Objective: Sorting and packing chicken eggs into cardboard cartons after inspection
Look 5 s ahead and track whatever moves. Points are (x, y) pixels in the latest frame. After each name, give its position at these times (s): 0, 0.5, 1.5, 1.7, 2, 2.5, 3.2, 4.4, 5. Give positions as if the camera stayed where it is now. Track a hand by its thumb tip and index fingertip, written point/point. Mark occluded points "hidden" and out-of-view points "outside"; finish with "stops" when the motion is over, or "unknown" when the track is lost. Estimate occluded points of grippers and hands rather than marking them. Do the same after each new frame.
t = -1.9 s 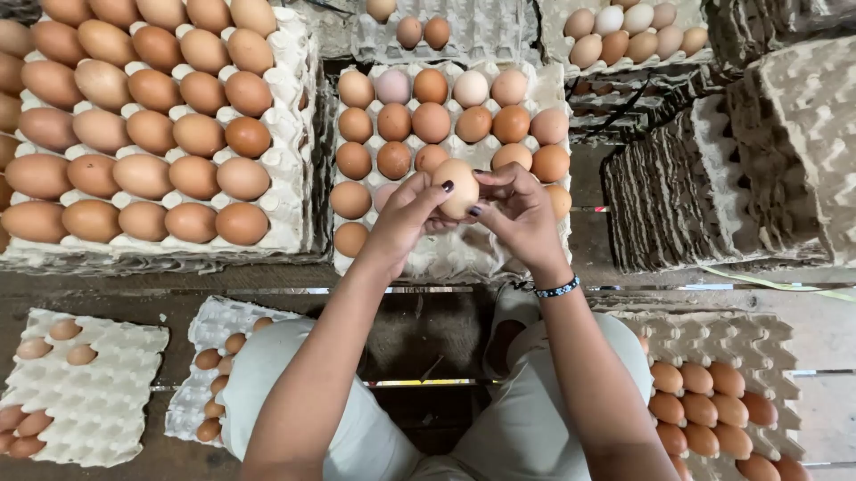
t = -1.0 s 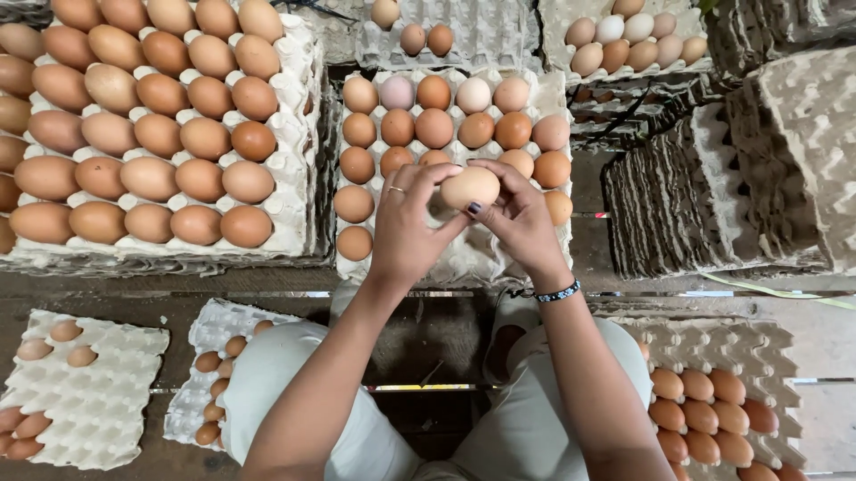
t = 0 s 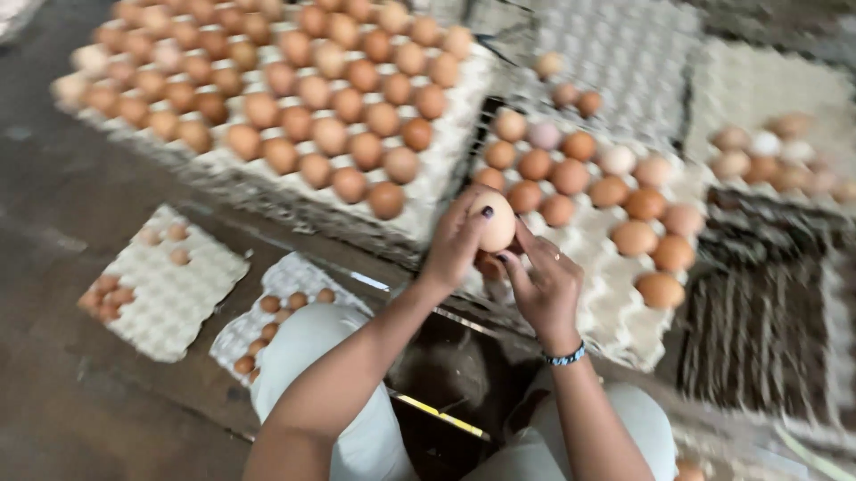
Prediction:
pale beige egg: (492, 222) (388, 200) (384, 192) (276, 175) (38, 333) outside outside (601, 164) (627, 161)
left hand: (486, 207)/(497, 189) (370, 199)/(391, 172) (366, 169)/(375, 171) (236, 162)/(238, 165) (29, 338)/outside outside outside (621, 167)/(595, 126) (625, 157)/(598, 119)
right hand: (502, 249)/(520, 219) (418, 234)/(423, 200) (418, 247)/(407, 201) (419, 268)/(410, 227) (387, 275)/(371, 244) (326, 111)/(321, 103) (313, 179)/(296, 207) (632, 193)/(623, 183) (665, 200)/(667, 166)

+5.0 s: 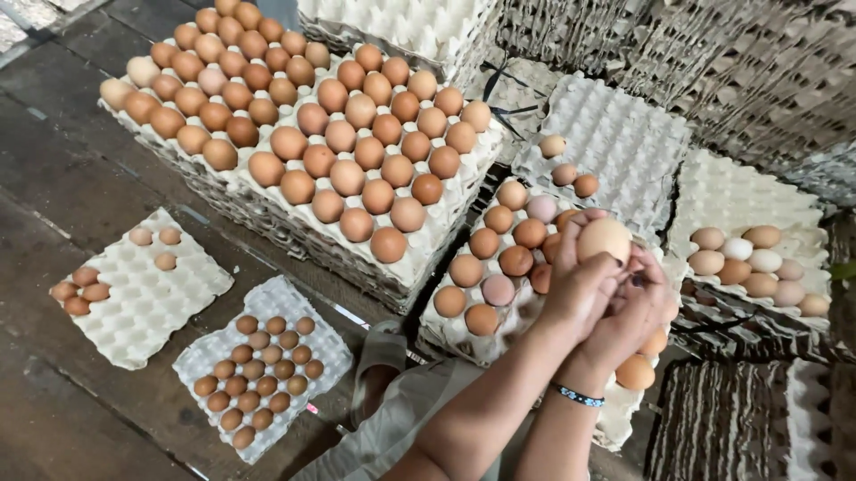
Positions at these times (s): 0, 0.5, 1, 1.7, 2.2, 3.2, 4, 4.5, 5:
pale beige egg: (603, 244) (584, 244) (601, 256) (615, 259) (625, 272) (624, 264) (599, 270) (600, 267) (599, 275)
left hand: (602, 241)/(581, 202) (573, 230)/(568, 193) (603, 237)/(618, 206) (594, 236)/(623, 216) (612, 244)/(647, 225) (626, 237)/(659, 233) (551, 209)/(606, 233) (564, 212)/(612, 235) (572, 220)/(613, 241)
right hand: (634, 287)/(638, 256) (586, 277)/(623, 236) (586, 293)/(642, 235) (595, 293)/(643, 252) (639, 290)/(658, 276) (628, 286)/(646, 247) (602, 276)/(614, 252) (599, 271)/(617, 249) (599, 273)/(612, 263)

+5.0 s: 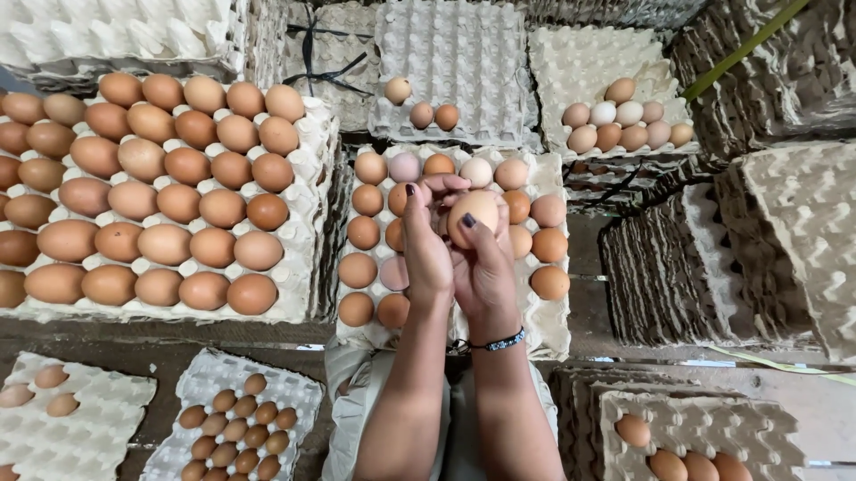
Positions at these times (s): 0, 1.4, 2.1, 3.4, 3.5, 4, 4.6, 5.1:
pale beige egg: (473, 218) (485, 230) (501, 239) (498, 240) (499, 240) (494, 240) (510, 233) (503, 232)
left hand: (412, 182)/(464, 183) (483, 205)/(487, 180) (500, 265)/(522, 202) (495, 268)/(512, 210) (497, 268)/(511, 208) (490, 210)/(505, 205) (510, 221)/(529, 207) (507, 254)/(524, 210)
right hand: (471, 217)/(481, 199) (503, 202)/(480, 200) (538, 212)/(512, 211) (522, 217)/(504, 209) (520, 218)/(502, 210) (513, 220)/(503, 208) (506, 219)/(505, 202) (497, 225)/(502, 203)

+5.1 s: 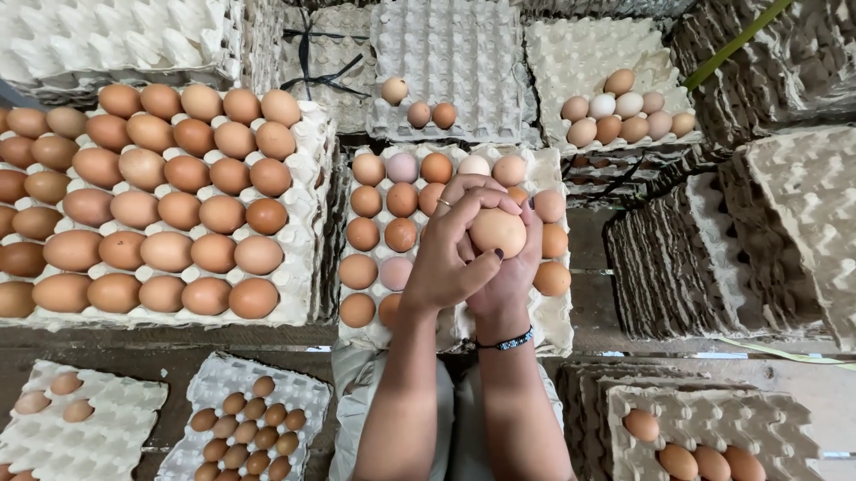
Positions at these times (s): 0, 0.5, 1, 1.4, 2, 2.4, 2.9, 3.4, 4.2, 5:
pale beige egg: (498, 232) (496, 237) (499, 235) (493, 228) (491, 240) (499, 238) (446, 229) (459, 223) (456, 231) (477, 238)
left hand: (502, 255)/(517, 210) (496, 258)/(510, 217) (504, 259)/(518, 216) (472, 195)/(490, 199) (504, 210)/(512, 185) (490, 198)/(495, 185) (381, 194)/(399, 184) (407, 184)/(419, 190) (413, 182)/(423, 183) (433, 196)/(442, 190)
right hand: (492, 225)/(497, 203) (488, 235)/(499, 206) (481, 239)/(498, 203) (479, 246)/(501, 204) (458, 229)/(465, 207) (491, 215)/(482, 196) (428, 224)/(439, 207) (455, 213)/(483, 197) (444, 215)/(450, 196) (523, 197)/(486, 183)

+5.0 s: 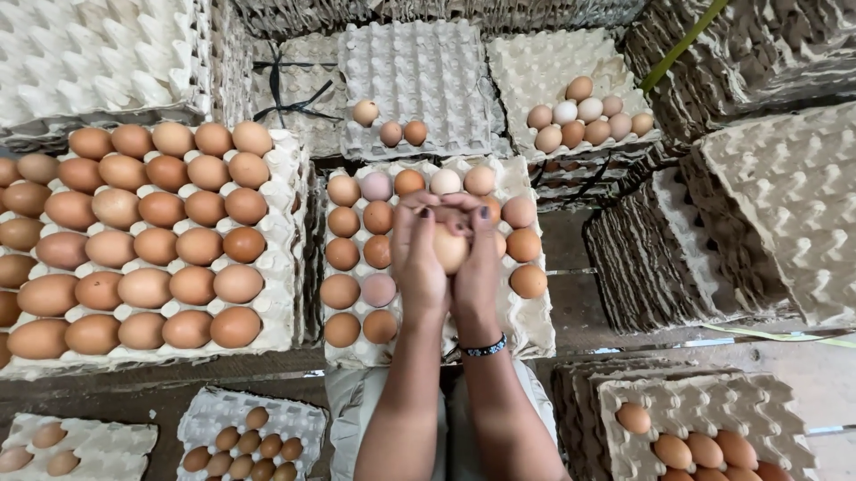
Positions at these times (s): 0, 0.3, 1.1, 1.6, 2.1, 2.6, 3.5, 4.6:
pale beige egg: (445, 249) (411, 250) (443, 250) (464, 246) (421, 237) (412, 258) (433, 238) (463, 255)
left hand: (399, 211)/(407, 205) (371, 217)/(382, 207) (344, 221)/(369, 236) (384, 221)/(394, 218) (380, 211)/(380, 187) (304, 234)/(346, 237) (326, 231)/(359, 254) (464, 265)/(472, 227)
right hand: (485, 205)/(450, 195) (440, 217)/(418, 216) (464, 218)/(432, 226) (502, 211)/(482, 191) (445, 209)/(418, 206) (431, 220)/(407, 233) (435, 245)/(425, 207) (489, 246)/(471, 242)

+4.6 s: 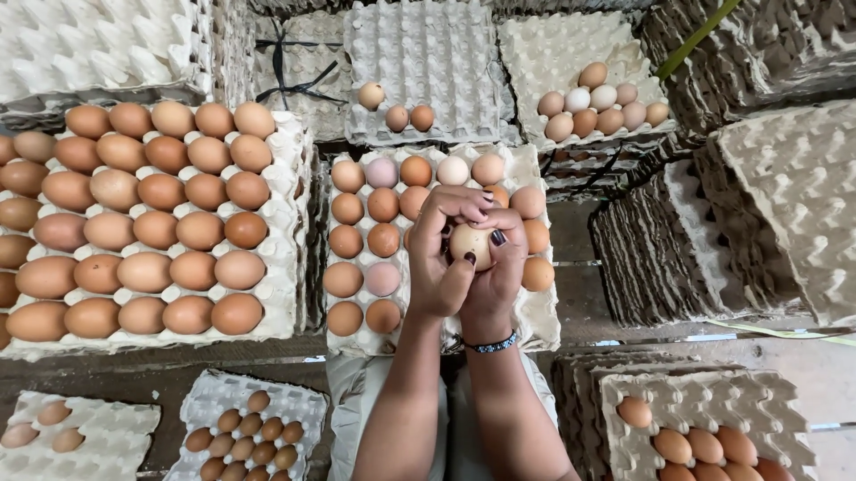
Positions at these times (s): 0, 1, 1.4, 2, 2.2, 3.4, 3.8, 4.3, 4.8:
pale beige egg: (472, 246) (464, 254) (467, 253) (464, 255) (464, 255) (481, 219) (477, 242) (552, 265) (668, 377)
left hand: (474, 256)/(483, 217) (468, 258)/(469, 232) (467, 260)/(470, 230) (469, 262)/(467, 233) (467, 260)/(466, 233) (380, 202)/(419, 250) (462, 200)/(466, 190) (575, 240)/(599, 226) (667, 278)/(689, 305)
right hand: (498, 237)/(480, 232) (490, 242)/(471, 238) (492, 242)/(474, 239) (490, 243)/(472, 240) (490, 245)/(471, 242) (497, 219)/(496, 194) (501, 211)/(502, 194) (581, 235)/(569, 239) (666, 373)/(673, 355)

